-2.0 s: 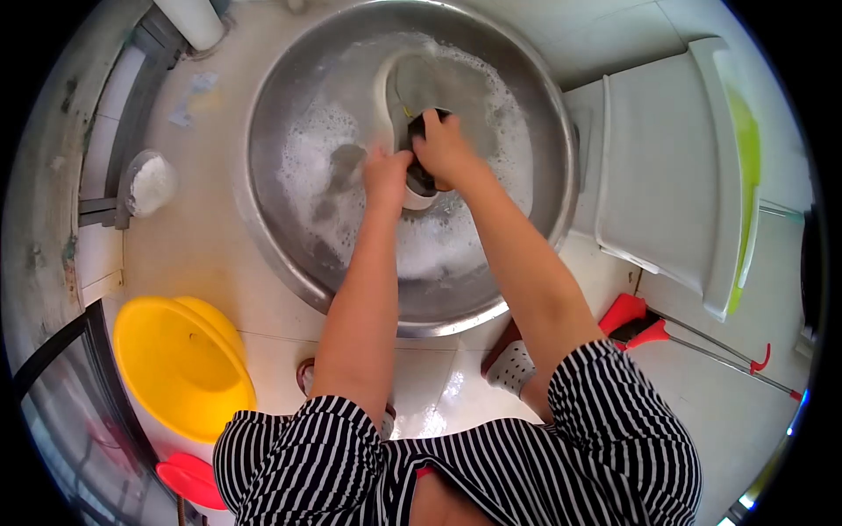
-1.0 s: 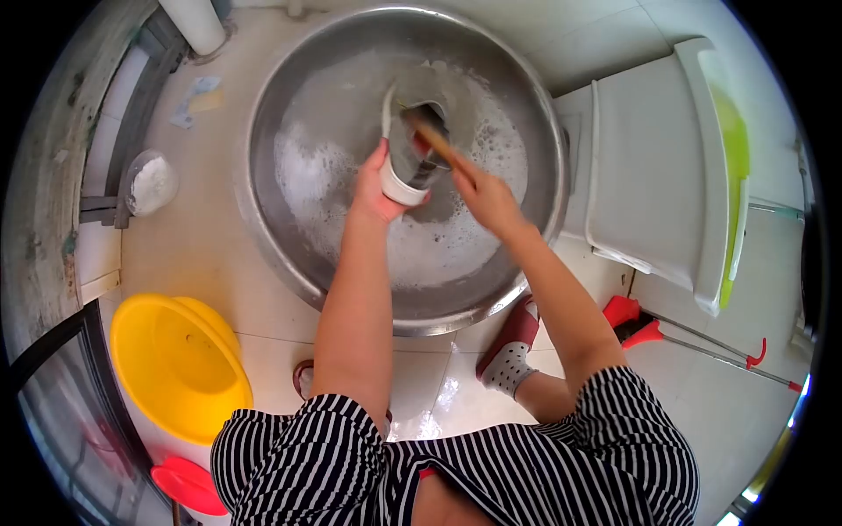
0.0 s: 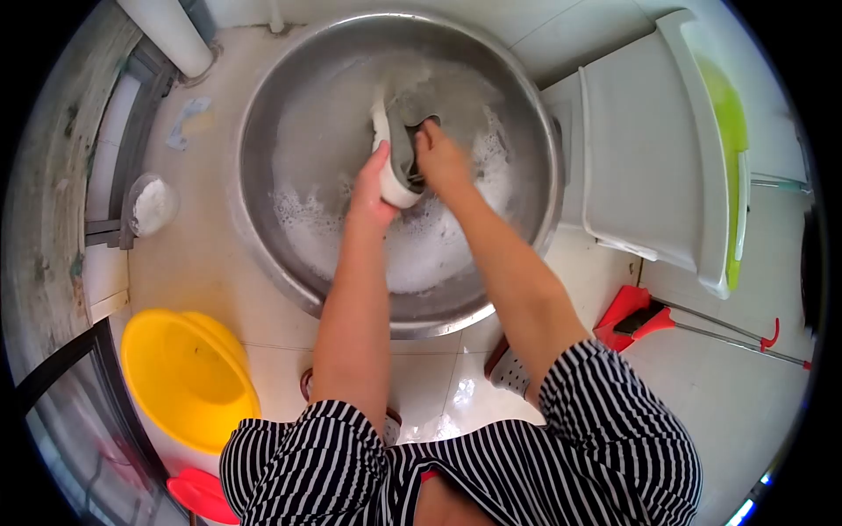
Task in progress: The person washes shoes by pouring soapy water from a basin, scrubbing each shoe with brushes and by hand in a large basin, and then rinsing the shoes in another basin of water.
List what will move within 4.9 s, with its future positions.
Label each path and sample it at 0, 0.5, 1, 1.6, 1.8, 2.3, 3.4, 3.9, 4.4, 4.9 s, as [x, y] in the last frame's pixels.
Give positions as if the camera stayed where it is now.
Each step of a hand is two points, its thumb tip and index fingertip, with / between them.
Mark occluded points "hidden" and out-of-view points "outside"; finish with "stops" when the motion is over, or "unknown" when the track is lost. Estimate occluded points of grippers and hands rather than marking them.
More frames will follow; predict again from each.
gray slip-on shoe with white sole: [401, 142] [392, 125] [430, 111] [487, 178] [462, 194] [445, 213] [458, 93] [403, 100] [406, 155] [440, 182]
wooden scrub brush: [418, 164] [450, 145] [548, 167] stops
left hand: [388, 139]/[400, 137] [396, 173]/[385, 129] [436, 161]/[397, 118] [446, 262]/[444, 192] [423, 283]/[432, 210] [412, 295]/[421, 228] [454, 165]/[424, 96] [396, 173]/[361, 133] [405, 216]/[388, 179] [425, 250]/[405, 202]
right hand: [422, 138]/[425, 121] [450, 186]/[455, 161] [448, 151]/[404, 151] [526, 90]/[475, 80] [490, 98]/[456, 113] [466, 123]/[445, 135] [415, 173]/[377, 155] [416, 140]/[371, 154] [442, 100]/[398, 118] [462, 117]/[418, 119]

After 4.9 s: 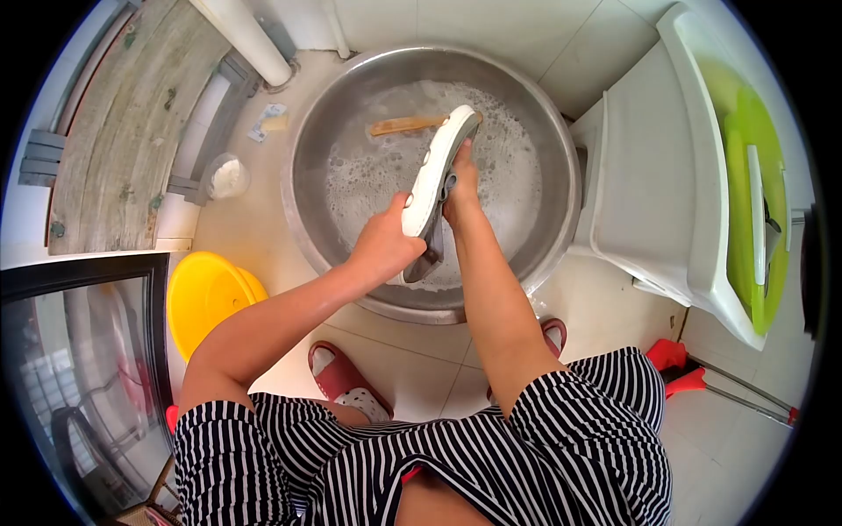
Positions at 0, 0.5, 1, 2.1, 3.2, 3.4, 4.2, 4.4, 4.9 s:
gray slip-on shoe with white sole: [438, 184] [469, 200] [433, 194] hidden [788, 181] [791, 195] [782, 209] [786, 209] hidden
wooden scrub brush: [410, 125] [410, 125] [410, 125] [375, 137] hidden hidden [662, 176] stops
green plastic basin with white handles: [755, 208] [755, 208] [755, 208] [755, 208] [735, 203] [725, 201] [750, 213] [754, 219] [781, 257]
left hand: [416, 239]/[409, 199] [416, 257]/[432, 220] [409, 245]/[398, 205] [368, 174]/[373, 170] [764, 120]/[742, 59] [784, 160]/[753, 111] [766, 149]/[758, 170] [770, 142]/[761, 160] unknown
right hand: [474, 134]/[440, 136] [510, 134]/[488, 146] [483, 129]/[449, 131] unknown

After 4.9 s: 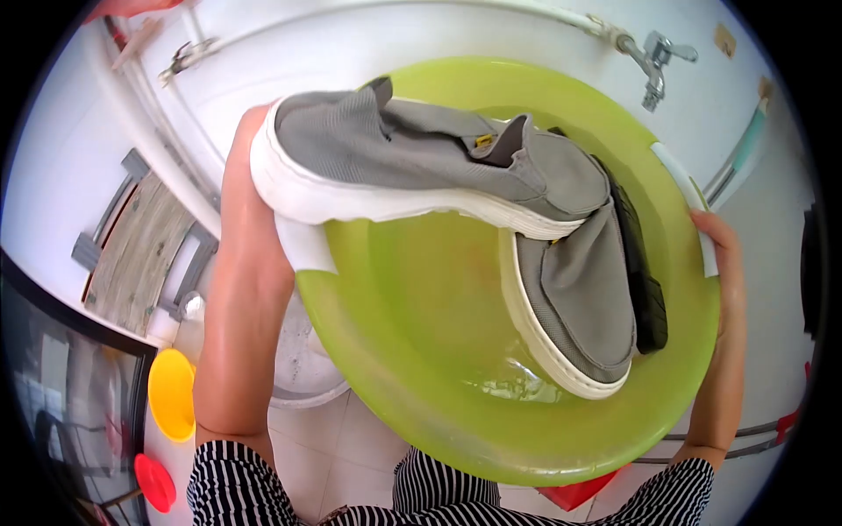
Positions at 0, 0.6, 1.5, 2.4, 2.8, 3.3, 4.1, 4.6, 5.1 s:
gray slip-on shoe with white sole: [428, 160] [462, 344] [300, 411] [312, 411] [327, 404] [332, 393] [320, 402] [324, 398] [317, 394]
green plastic basin with white handles: [507, 274] [521, 322] [343, 389] [344, 372] stops
brown knit shoe with black sole: [637, 263] [637, 263] [637, 263] [637, 263] [338, 331] [347, 353] [354, 363] [347, 354] [317, 340]
brown knit shoe with black sole: [548, 171] [548, 171] [548, 171] [548, 171] [548, 171] hidden hidden hidden [371, 337]
left hand: [283, 104]/[315, 104] [187, 243]/[260, 215] [247, 441]/[261, 436] [297, 398]/[270, 384] [311, 388]/[281, 375] [317, 376]/[292, 374] [315, 360]/[297, 353] [318, 360]/[299, 351] [319, 353]/[301, 358]
right hand: [699, 213]/[682, 216] [680, 177]/[660, 178] [394, 320]/[396, 315] [367, 350]/[333, 328] [336, 367]/[306, 351] [346, 372]/[316, 353] [342, 365]/[315, 345] [326, 346]/[311, 325] [318, 313]/[302, 315]

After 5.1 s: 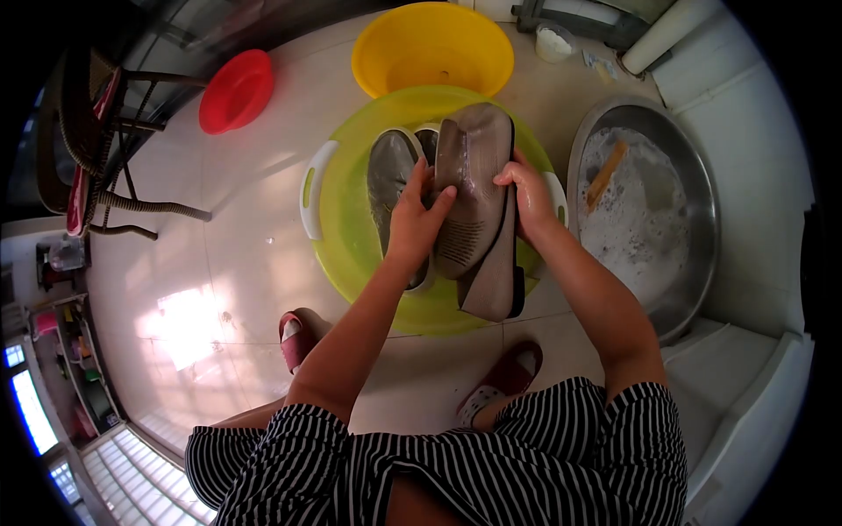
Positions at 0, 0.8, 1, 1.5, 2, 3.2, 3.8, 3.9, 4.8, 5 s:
gray slip-on shoe with white sole: [395, 197] [407, 175] [407, 187] [394, 186] stops
wooden scrub brush: [605, 172] [605, 172] [605, 172] [605, 172] [605, 172] [593, 215] [721, 238] [673, 234] [454, 229] [449, 248]
brown knit shoe with black sole: [471, 191] [457, 197] [459, 201] [423, 220] [440, 198] [416, 215] stops
brown knit shoe with black sole: [495, 256] [442, 250] [437, 249] [441, 254] [478, 228] [478, 228] [478, 228] [478, 228] [478, 228] hidden
left hand: [448, 184]/[432, 161] [446, 182]/[428, 186] [435, 186]/[428, 187] [421, 180]/[423, 164] [444, 221]/[421, 185] [409, 197]/[411, 189] [421, 199]/[414, 191] [418, 200]/[413, 192] [407, 195]/[406, 167] [423, 203]/[420, 176]
right hand: [499, 169]/[487, 146] [469, 191]/[446, 160] [460, 191]/[443, 161] [446, 170]/[451, 166] [455, 196]/[463, 162] [604, 204]/[605, 194] [755, 199]/[737, 180] [673, 211]/[682, 210] [441, 185]/[458, 139] [435, 208]/[439, 165]

